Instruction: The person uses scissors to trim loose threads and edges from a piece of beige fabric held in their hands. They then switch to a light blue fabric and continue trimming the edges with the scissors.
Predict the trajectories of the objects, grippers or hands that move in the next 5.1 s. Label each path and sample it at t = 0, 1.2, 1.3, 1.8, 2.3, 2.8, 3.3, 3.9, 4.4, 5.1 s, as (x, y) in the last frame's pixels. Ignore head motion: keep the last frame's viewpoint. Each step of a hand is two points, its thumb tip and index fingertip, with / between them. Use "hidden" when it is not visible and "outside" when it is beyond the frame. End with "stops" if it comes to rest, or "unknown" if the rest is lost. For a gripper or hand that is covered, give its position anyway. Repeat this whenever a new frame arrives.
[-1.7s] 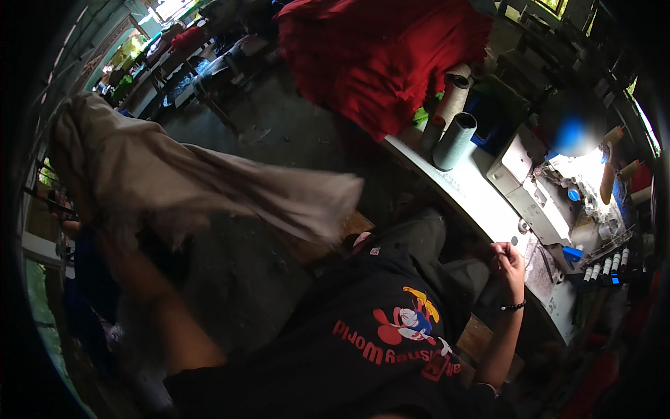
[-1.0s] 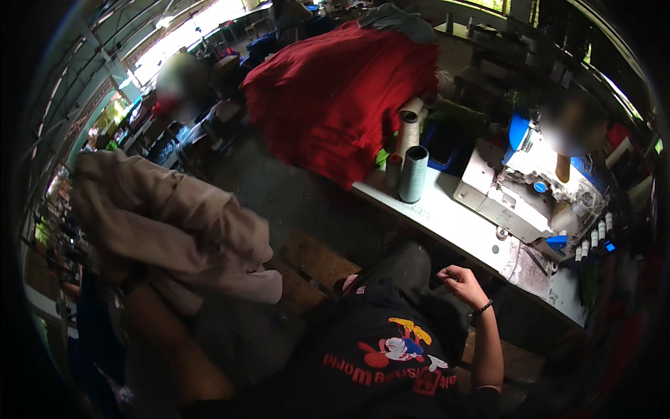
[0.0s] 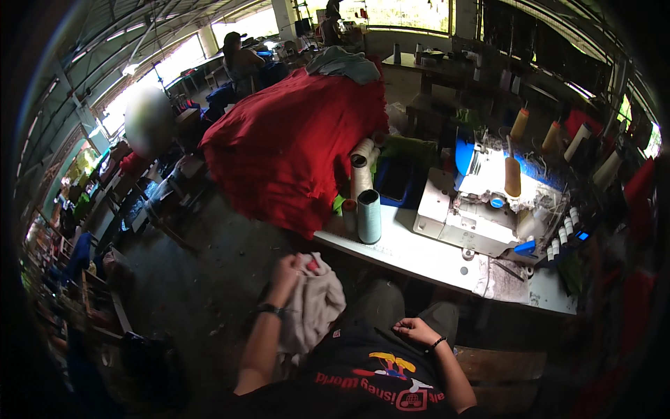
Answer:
beige fabric garment: (312, 302) (321, 291) stops
left hand: (302, 262)/(299, 264) (263, 374)/(509, 387) (266, 383)/(508, 392) (333, 265)/(444, 324) (391, 284)/(396, 286) (391, 290)/(393, 288) (392, 287)/(392, 286) (391, 288)/(390, 286) (400, 285)/(402, 283) (395, 290)/(397, 288)
right hand: (396, 328)/(395, 329) (393, 309)/(399, 308) (391, 310)/(397, 309) (388, 307)/(394, 307) (405, 292)/(399, 297) (393, 291)/(401, 295) (397, 292)/(402, 293) (397, 288)/(400, 297) (406, 294)/(407, 295) (403, 292)/(404, 296)

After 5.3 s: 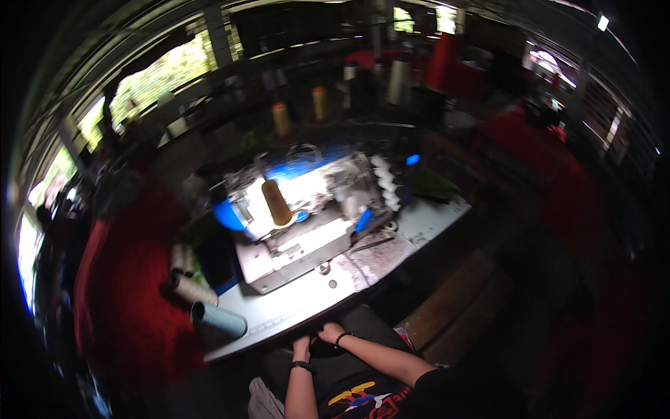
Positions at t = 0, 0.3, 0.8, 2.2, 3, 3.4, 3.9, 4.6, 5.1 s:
left hand: (308, 333)/(306, 327) (312, 330)/(311, 323) (315, 328)/(315, 323) (317, 329)/(315, 324) outside outside (325, 341)/(323, 344) (315, 329)/(318, 322) (317, 328)/(317, 322)
right hand: (315, 332)/(322, 332) (319, 332)/(328, 331) (321, 329)/(329, 328) (322, 328)/(330, 327) (321, 333)/(331, 330) (320, 335)/(330, 331) (325, 325)/(331, 323) (328, 320)/(334, 322) (327, 320)/(334, 320)

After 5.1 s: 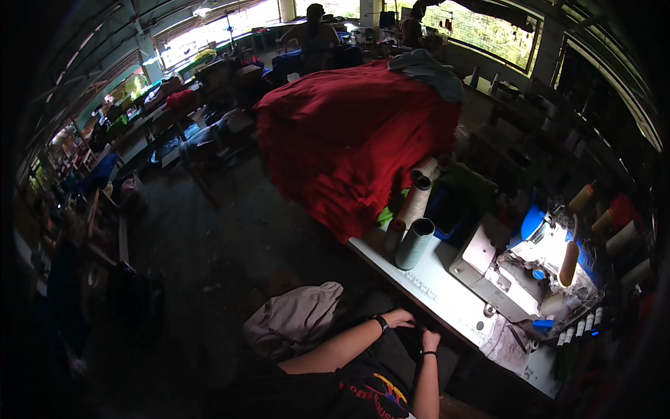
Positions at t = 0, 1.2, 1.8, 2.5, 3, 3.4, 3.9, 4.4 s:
light blue fabric garment: (426, 71) (426, 71) (426, 71) (426, 71) (426, 71) (426, 71) (425, 75) (401, 34)
left hand: (414, 320)/(419, 318) (409, 322)/(407, 319) (403, 317)/(399, 314) (409, 337)/(418, 330) (450, 318)/(462, 308) (448, 85)/(447, 72) (422, 95)/(422, 86) (443, 111)/(445, 101)
right hand: (422, 325)/(423, 331) (422, 327)/(420, 334) (418, 325)/(418, 331) (417, 326)/(416, 333) (412, 322)/(412, 325) (409, 327)/(408, 333) (412, 332)/(408, 332) (407, 328)/(403, 329)

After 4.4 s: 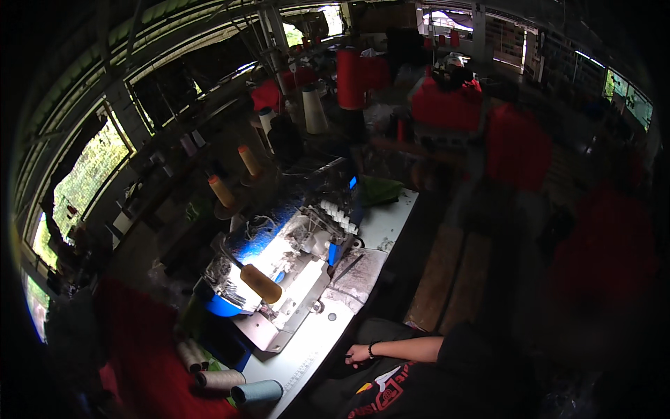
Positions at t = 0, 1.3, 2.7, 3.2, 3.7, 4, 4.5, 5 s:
light blue fabric garment: (73, 351) (375, 372) (324, 366) (333, 363) (333, 366) (306, 363) (320, 411) (376, 369)
left hand: (135, 349)/(126, 342) (321, 387)/(309, 380) (326, 407)/(317, 398) (318, 407)/(308, 397) (314, 401)/(301, 386) outside/(268, 401) outside outside
right hand: (344, 362)/(346, 364) (385, 352)/(371, 348) (352, 312)/(344, 305) (350, 313)/(342, 301) (339, 340)/(334, 335) (339, 358)/(334, 354) (412, 295)/(408, 289) (366, 404)/(364, 392)

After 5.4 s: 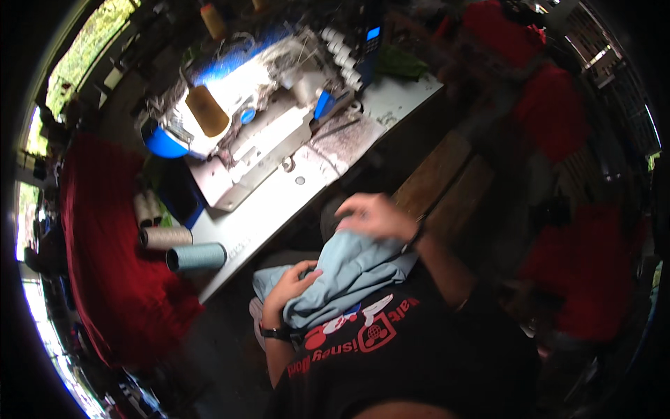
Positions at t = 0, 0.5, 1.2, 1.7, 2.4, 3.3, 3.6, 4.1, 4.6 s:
light blue fabric garment: (340, 274) (332, 261) (280, 263) (262, 252) (251, 267) (295, 266) (299, 221) (327, 235) (290, 224)
small dark thread scissors: hidden (385, 199) (340, 210) (376, 160) hidden hidden hidden hidden hidden
left hand: (320, 274)/(319, 266) (256, 261)/(252, 261) (203, 308)/(207, 317) (186, 318)/(172, 325) (298, 277)/(272, 239) (251, 311)/(241, 299) (248, 278)/(212, 250) (251, 291)/(255, 281) (209, 224)/(205, 211)
right hand: (342, 230)/(340, 214) (372, 208)/(379, 210) (325, 228)/(317, 196) (348, 159)/(343, 155) (324, 286)/(299, 246) (306, 215)/(310, 192) (316, 288)/(292, 258) (339, 185)/(328, 193) (313, 154)/(299, 164)

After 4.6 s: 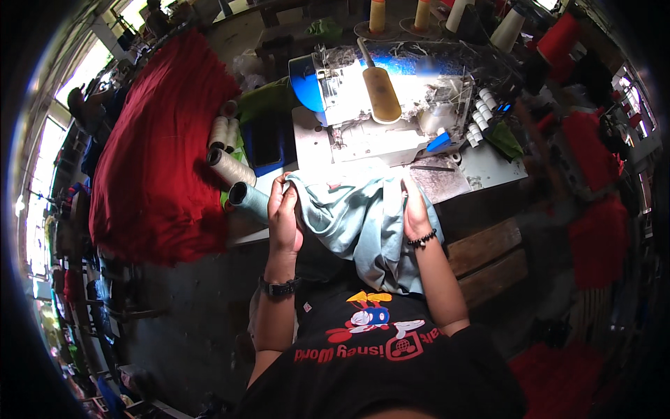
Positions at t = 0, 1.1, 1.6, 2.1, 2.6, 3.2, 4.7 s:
light blue fabric garment: (361, 225) (363, 227) (369, 229) (365, 228) (363, 218) (335, 247) (369, 223)
small dark thread scissors: hidden (418, 196) (433, 190) (423, 193) (427, 197) (438, 207) (413, 186)
left hand: (292, 185)/(295, 172) (378, 211)/(370, 194) (336, 212)/(328, 212) (321, 199)/(318, 195) (334, 253)/(341, 238) (247, 235)/(256, 220) (350, 210)/(341, 186)
right hand: (407, 177)/(391, 179) (413, 183)/(409, 187) (422, 185)/(419, 189) (411, 187)/(409, 187) (360, 246)/(356, 242) (391, 227)/(411, 213) (383, 194)/(387, 192)

